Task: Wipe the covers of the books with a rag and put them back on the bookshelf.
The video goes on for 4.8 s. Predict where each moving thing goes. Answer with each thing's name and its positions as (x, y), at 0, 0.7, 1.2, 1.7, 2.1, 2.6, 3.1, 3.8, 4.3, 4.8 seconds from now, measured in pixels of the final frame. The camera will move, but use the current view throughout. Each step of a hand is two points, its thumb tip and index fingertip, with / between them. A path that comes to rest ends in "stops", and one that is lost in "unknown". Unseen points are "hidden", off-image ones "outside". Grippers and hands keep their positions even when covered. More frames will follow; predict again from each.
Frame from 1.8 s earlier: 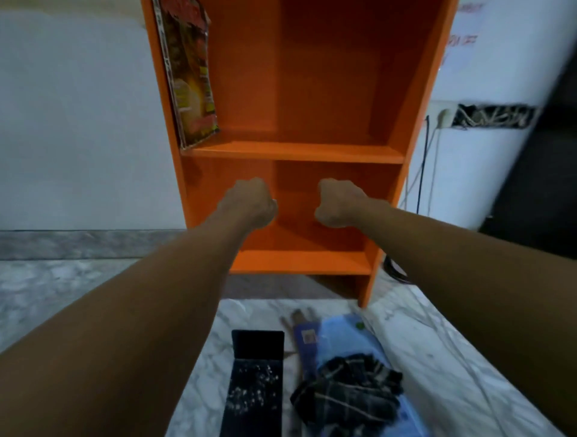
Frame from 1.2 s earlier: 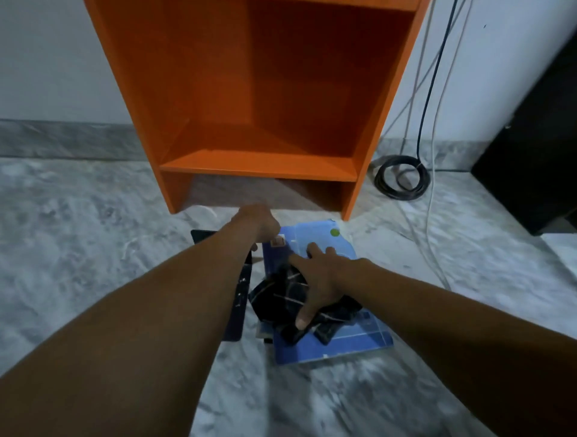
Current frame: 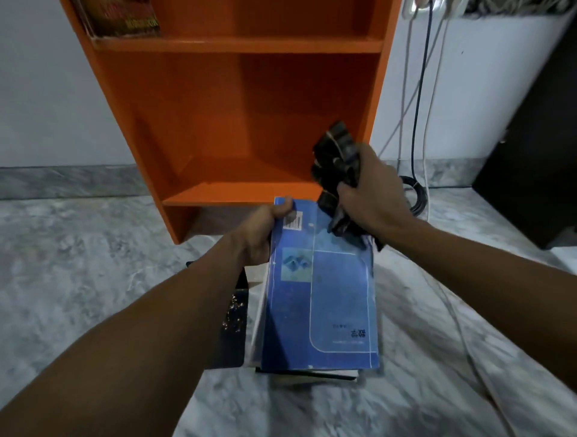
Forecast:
blue math textbook: (320, 288) (294, 204) (292, 175) (289, 175) (281, 175) (299, 170) (277, 109) (290, 187) (290, 180) (283, 179)
dark plaid rag: (341, 178) (282, 297) (272, 235) (284, 289) (310, 154) (275, 192) (285, 135) (373, 171) (357, 75) (346, 62)
left hand: (291, 200)/(308, 214) (268, 99)/(290, 110) (247, 87)/(272, 99) (253, 72)/(273, 99) (248, 59)/(273, 92) (253, 66)/(278, 99) (266, 55)/(261, 70) (253, 112)/(259, 128) (252, 104)/(260, 115) (243, 83)/(262, 104)
right hand: (339, 182)/(343, 158) (284, 307)/(265, 296) (257, 270)/(248, 260) (284, 295)/(263, 295) (309, 180)/(298, 166) (261, 225)/(247, 216) (258, 178)/(279, 131) (322, 211)/(315, 190) (343, 104)/(345, 69) (344, 119)/(329, 55)

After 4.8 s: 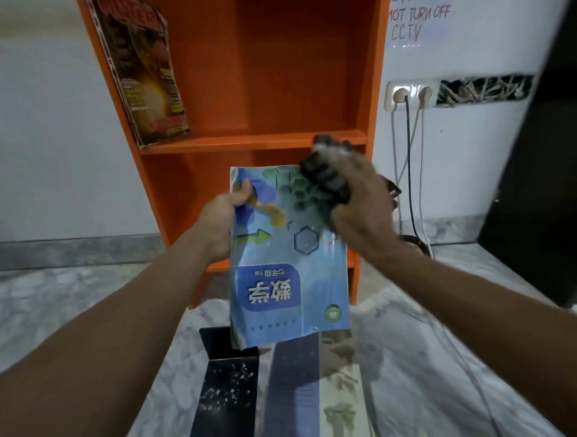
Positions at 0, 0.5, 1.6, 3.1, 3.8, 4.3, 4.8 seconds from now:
blue math textbook: (288, 255) (296, 249) (284, 215) (252, 221) (236, 197) (173, 124) (168, 86)
dark plaid rag: (332, 171) (300, 193) (290, 319) (306, 391) stops
left hand: (255, 179)/(270, 192) (268, 170)/(290, 185) (236, 153)/(264, 167) (171, 204)/(200, 209) (214, 209)/(198, 193) (136, 139)/(132, 134) (124, 138)/(129, 130)
right hand: (337, 204)/(322, 158) (313, 224)/(294, 187) (281, 342)/(261, 340) (288, 286)/(277, 279) (249, 145)/(238, 138) (220, 152)/(230, 135) (216, 118)/(214, 111)

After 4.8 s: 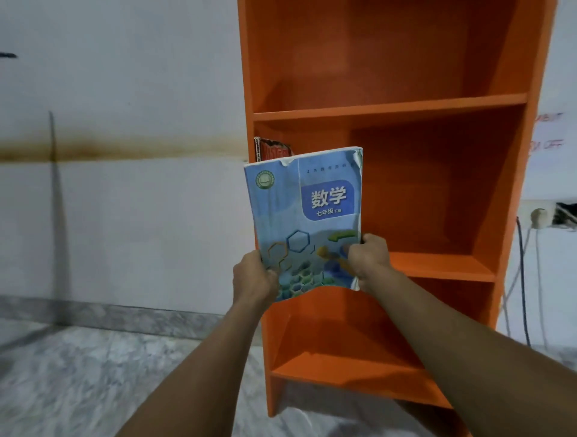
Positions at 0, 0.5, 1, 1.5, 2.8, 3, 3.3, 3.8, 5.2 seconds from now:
blue math textbook: (308, 223) (293, 205) (285, 204) (278, 198) (277, 204) stops
left hand: (270, 268)/(273, 259) (279, 235)/(270, 235) (280, 228)/(270, 227) (272, 229)/(264, 225) (281, 257)/(264, 261) (317, 289)/(298, 289) (386, 359)/(370, 355) outside (410, 358)/(428, 377)
right hand: (345, 251)/(343, 245) (323, 215)/(324, 215) (299, 223)/(301, 218) (283, 228)/(286, 211) (321, 249)/(319, 232) (363, 276)/(363, 254) (461, 421)/(462, 397) outside outside/(435, 403)

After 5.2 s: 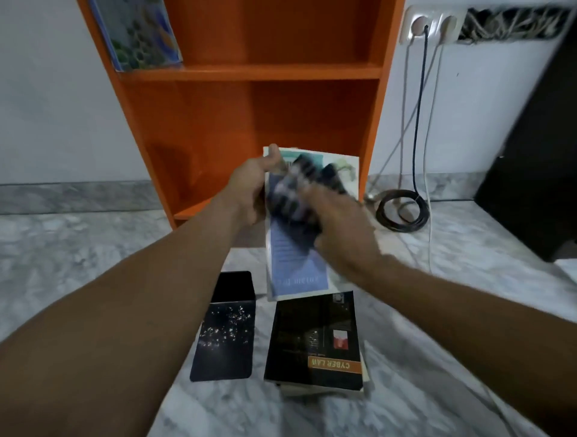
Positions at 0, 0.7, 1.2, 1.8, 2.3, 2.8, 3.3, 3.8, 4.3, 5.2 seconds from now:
dark plaid rag: (302, 194) (247, 257) (281, 133) (288, 95) (278, 121) (269, 157) (343, 161) (335, 193) (312, 185) (327, 94)
kolam hias book: (308, 230) (270, 215) (281, 212) (281, 200) (280, 193) (275, 187) (277, 178) (279, 164) (286, 162) (294, 172)
left hand: (281, 150)/(300, 170) (238, 143)/(257, 162) (247, 123)/(273, 143) (249, 108)/(272, 131) (241, 106)/(264, 123) (242, 101)/(259, 128) (244, 133)/(260, 165) (243, 119)/(248, 116) (251, 117)/(259, 118) (262, 118)/(276, 131)
right hand: (305, 224)/(299, 185) (281, 275)/(250, 257) (301, 164)/(289, 123) (295, 148)/(287, 103) (288, 168)/(280, 130) (265, 188)/(271, 166) (308, 204)/(314, 193) (338, 223)/(326, 187) (293, 229)/(273, 201) (314, 140)/(299, 84)

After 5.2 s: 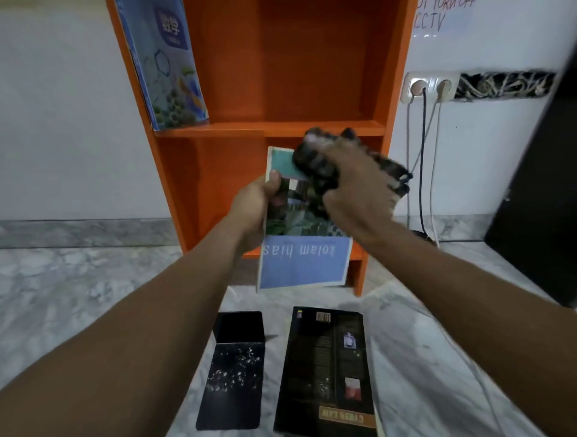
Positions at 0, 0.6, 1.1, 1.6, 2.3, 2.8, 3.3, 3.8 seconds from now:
dark plaid rag: (338, 162) (326, 369) (329, 382) stops
kolam hias book: (307, 221) (292, 216) (280, 216) (288, 185) (190, 66) (164, 35) (181, 44) (180, 56)
left hand: (279, 174)/(291, 185) (231, 176)/(243, 188) (210, 188)/(228, 198) (229, 209)/(186, 169) (161, 110)/(167, 110) (135, 98)/(139, 91) (156, 92)/(154, 92) (160, 102)/(155, 100)
right hand: (325, 194)/(312, 147) (303, 337)/(306, 327) (308, 293)/(306, 275) (318, 155)/(319, 151) (251, 137)/(261, 129) (244, 104)/(244, 101) (227, 95)/(230, 93) (209, 99)/(214, 102)

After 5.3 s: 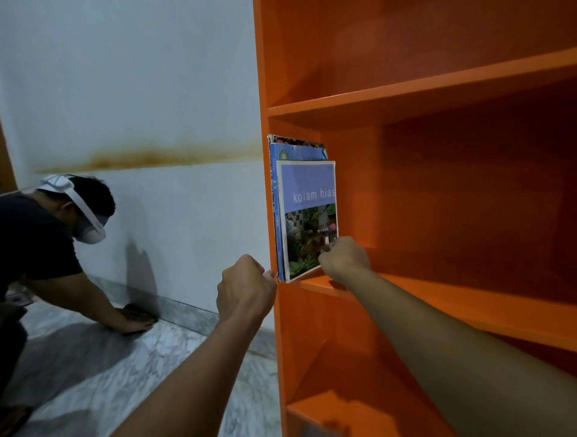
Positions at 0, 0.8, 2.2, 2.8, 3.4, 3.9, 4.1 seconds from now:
kolam hias book: (308, 219) (306, 271) stops
left hand: (270, 265)/(261, 272) outside outside outside outside outside outside
right hand: (324, 254)/(327, 251) outside outside outside outside outside outside

